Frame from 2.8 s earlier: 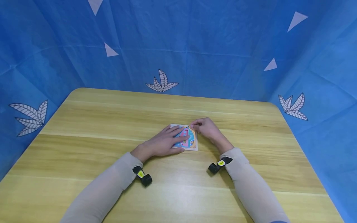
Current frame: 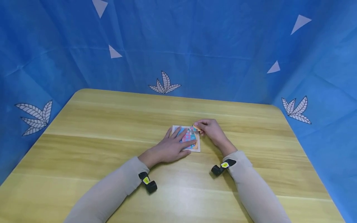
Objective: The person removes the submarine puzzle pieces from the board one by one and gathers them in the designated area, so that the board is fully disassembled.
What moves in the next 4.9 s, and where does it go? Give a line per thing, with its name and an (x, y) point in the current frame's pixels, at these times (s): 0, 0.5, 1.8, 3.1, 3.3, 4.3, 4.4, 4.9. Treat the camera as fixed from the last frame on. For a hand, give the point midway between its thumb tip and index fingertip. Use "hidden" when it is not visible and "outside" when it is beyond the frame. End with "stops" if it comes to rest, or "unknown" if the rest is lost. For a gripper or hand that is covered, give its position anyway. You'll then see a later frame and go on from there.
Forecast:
yellow-orange corner puzzle piece: (197, 129) (200, 128) (218, 126) (229, 129) (230, 130) hidden hidden (230, 130)
left hand: (195, 145) (196, 147) (190, 142) (185, 140) (185, 140) (186, 141) (186, 141) (185, 143)
right hand: (195, 124) (200, 123) (219, 122) (231, 126) (231, 126) (218, 125) (215, 126) (200, 127)

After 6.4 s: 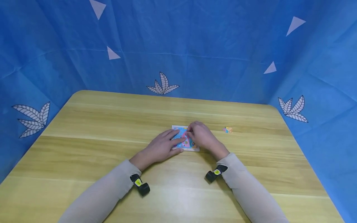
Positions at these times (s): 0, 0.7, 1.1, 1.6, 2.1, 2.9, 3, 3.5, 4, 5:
blue and pink edge puzzle piece: (185, 131) (185, 131) (185, 131) (185, 131) (185, 131) (186, 132) (186, 132) (187, 132) (187, 131) (193, 126)
right hand: (188, 132) (190, 129) (191, 129) (191, 129) (189, 129) (187, 130) (187, 129) (188, 129) (188, 127) (194, 122)

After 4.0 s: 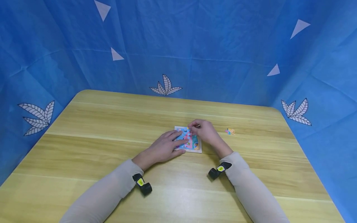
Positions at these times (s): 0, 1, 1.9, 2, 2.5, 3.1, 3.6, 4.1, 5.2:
blue and pink edge puzzle piece: (189, 132) (196, 126) (220, 128) (221, 128) (222, 130) stops
right hand: (190, 128) (197, 123) (222, 124) (222, 124) (222, 125) (219, 128) (213, 125) (199, 128) (184, 130)

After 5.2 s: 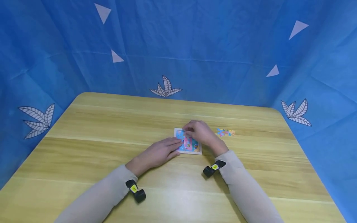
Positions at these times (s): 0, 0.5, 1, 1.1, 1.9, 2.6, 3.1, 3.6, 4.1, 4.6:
light blue corner puzzle piece: (180, 133) (180, 133) (180, 133) (180, 133) (180, 133) (189, 127) (200, 125) (208, 125) (211, 129) (211, 130)
right hand: (185, 131) (186, 132) (185, 131) (184, 130) (184, 130) (192, 124) (203, 121) (210, 122) (213, 125) (214, 126)

